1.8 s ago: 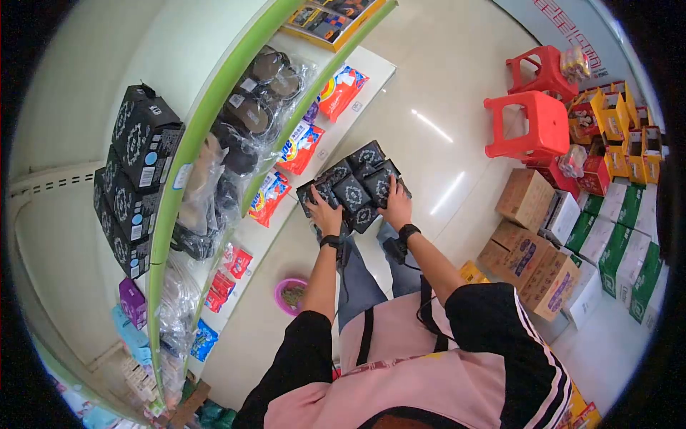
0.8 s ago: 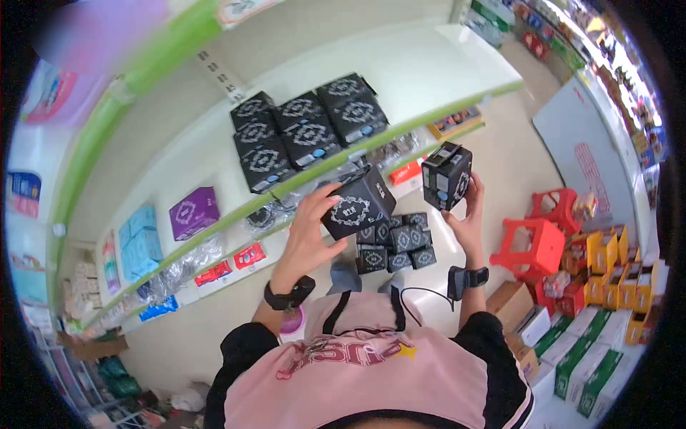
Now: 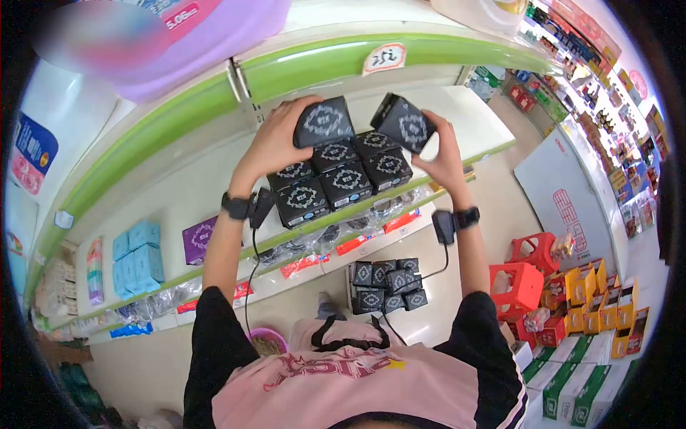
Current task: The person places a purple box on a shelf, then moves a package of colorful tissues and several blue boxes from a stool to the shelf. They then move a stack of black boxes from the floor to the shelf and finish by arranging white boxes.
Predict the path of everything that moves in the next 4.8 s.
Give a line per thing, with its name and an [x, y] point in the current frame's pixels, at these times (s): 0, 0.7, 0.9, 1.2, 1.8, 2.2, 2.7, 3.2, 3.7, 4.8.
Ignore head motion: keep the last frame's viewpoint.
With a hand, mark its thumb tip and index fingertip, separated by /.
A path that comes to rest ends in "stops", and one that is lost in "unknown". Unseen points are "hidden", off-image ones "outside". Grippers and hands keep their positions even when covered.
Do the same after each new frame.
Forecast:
black patterned box: [404, 122] [363, 117] [360, 123] stops
left hand: [307, 145]/[318, 100] [318, 141]/[324, 112] [323, 141]/[324, 122] [309, 139]/[305, 127] [311, 144]/[305, 127] [310, 145]/[305, 127] [307, 143]/[305, 126] [279, 174]/[269, 149] [243, 183]/[249, 172] [270, 219]/[267, 204]
right hand: [416, 154]/[426, 113] [381, 127]/[361, 103] [375, 128]/[357, 111] [364, 125]/[363, 109] [361, 123]/[363, 108] [359, 126]/[364, 109] [362, 125]/[364, 107] [387, 130]/[384, 118] [384, 120]/[372, 117] [436, 162]/[421, 153]

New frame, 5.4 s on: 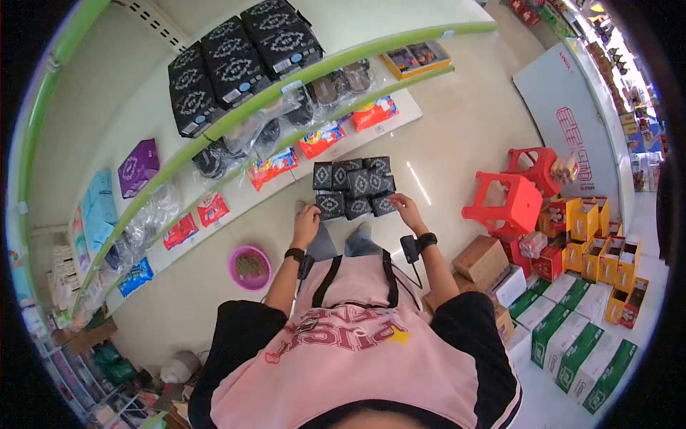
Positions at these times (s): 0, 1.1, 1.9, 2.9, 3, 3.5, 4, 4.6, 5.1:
black patterned box: [330, 205] [330, 203] [254, 197] [181, 99] [179, 100] [181, 100] [168, 149] [167, 94] [136, 87]
black patterned box: [361, 183] [358, 177] [381, 190] [211, 62] [206, 64] [199, 67] [174, 65] [174, 65] [179, 63]
left hand: [315, 213]/[317, 211] [325, 206]/[328, 190] [262, 215]/[233, 200] [185, 118]/[161, 92] [184, 118]/[158, 91] [182, 119]/[152, 97] [173, 158]/[154, 156] [181, 133]/[144, 105] [144, 103]/[112, 88]
right hand: [392, 199]/[388, 197] [347, 192]/[369, 166] [380, 201]/[394, 184] [248, 72]/[217, 40] [245, 71]/[214, 44] [238, 74]/[214, 38] [197, 151]/[182, 101] [188, 90]/[183, 86] [198, 85]/[184, 42]

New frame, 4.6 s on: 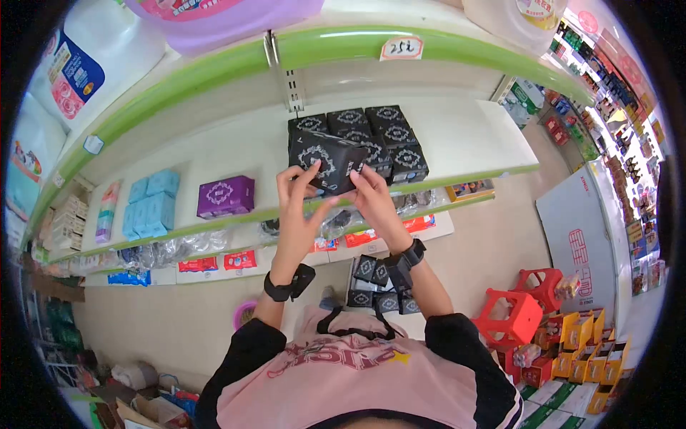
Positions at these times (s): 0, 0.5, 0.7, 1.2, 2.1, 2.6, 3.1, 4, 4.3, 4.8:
black patterned box: [327, 163] [296, 135] [294, 114] [307, 113] [307, 112] [305, 114] stops
black patterned box: [368, 151] [360, 150] [359, 152] [348, 107] stops
left hand: [337, 207]/[316, 165] [298, 156]/[273, 120] [296, 129]/[284, 98] [308, 126]/[302, 101] [310, 126]/[297, 95] [307, 127]/[287, 100] [308, 126]/[287, 99] [291, 193]/[290, 187] [367, 287]/[367, 284] [368, 307]/[371, 285]
right hand: [351, 173]/[341, 164] [361, 174]/[360, 129] [369, 181]/[357, 137] [357, 121]/[352, 87] [350, 125]/[348, 84] [353, 124]/[354, 85] [360, 122]/[362, 88] [459, 274]/[459, 268] [430, 314]/[430, 310] [401, 308]/[398, 296]

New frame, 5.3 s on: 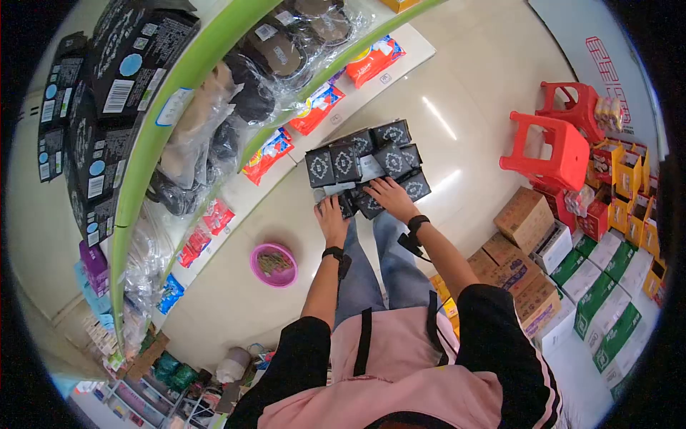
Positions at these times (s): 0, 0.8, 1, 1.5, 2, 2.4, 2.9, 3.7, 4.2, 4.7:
black patterned box: [339, 205] [317, 228] [308, 240] [239, 297] [87, 296] [40, 213] [48, 188] [53, 174] [59, 166] [50, 176]
black patterned box: [370, 201] [367, 207] [372, 221] [389, 281] hidden hidden hidden hidden outside [97, 1]
left hand: [346, 219]/[334, 195] [326, 248]/[298, 221] [317, 266]/[275, 237] [260, 337]/[190, 328] [109, 338]/[51, 329] unknown
right hand: [379, 197]/[366, 185] [385, 226]/[368, 199] [388, 251]/[387, 212] [412, 336]/[470, 312] unknown

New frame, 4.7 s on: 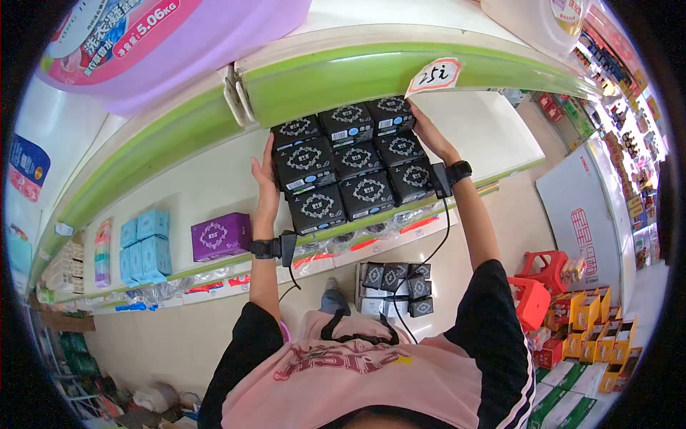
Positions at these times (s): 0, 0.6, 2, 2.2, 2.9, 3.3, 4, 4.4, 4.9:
black patterned box: [419, 287] [419, 287] [419, 287] [419, 287] [419, 287] [419, 287] [424, 287] [431, 279] [428, 266]
black patterned box: [421, 307] [421, 307] [421, 307] [421, 307] [421, 307] [421, 307] [418, 307] [432, 308] [459, 288]
left hand: [250, 155]/[274, 134] [251, 156]/[275, 135] [271, 153]/[271, 137] [263, 157]/[263, 141] [397, 295]/[399, 285] [401, 314]/[407, 305] [420, 287]/[427, 283] [426, 288]/[436, 269] [421, 288]/[430, 248]
right hand: [414, 105]/[403, 97] [415, 106]/[416, 94] [342, 188]/[350, 158] [407, 209]/[413, 187] [449, 317]/[451, 313] [434, 324]/[437, 309] [430, 310]/[429, 296] [436, 318]/[445, 302] [453, 303]/[475, 291]

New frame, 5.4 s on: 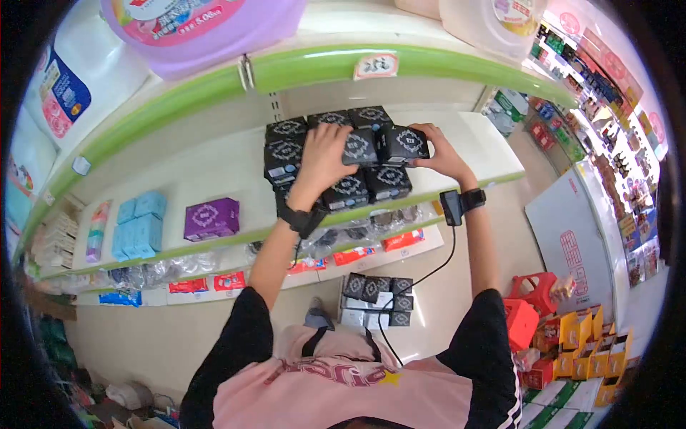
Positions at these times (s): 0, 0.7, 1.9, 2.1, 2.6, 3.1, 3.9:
black patterned box: [355, 147] [336, 151] stops
black patterned box: [403, 145] [387, 143] [381, 141] [381, 141] [384, 146] stops
left hand: [351, 165]/[349, 129] [279, 164]/[254, 151] [278, 170]/[268, 160] [278, 170]/[267, 161] [275, 192]/[246, 179] [360, 302]/[362, 293] [361, 295]/[345, 283]
right hand: [415, 163]/[413, 128] [397, 161]/[407, 128] [384, 156]/[401, 132] [383, 158]/[402, 133] [418, 174]/[437, 153] [431, 277]/[437, 269] [376, 290]/[369, 287]

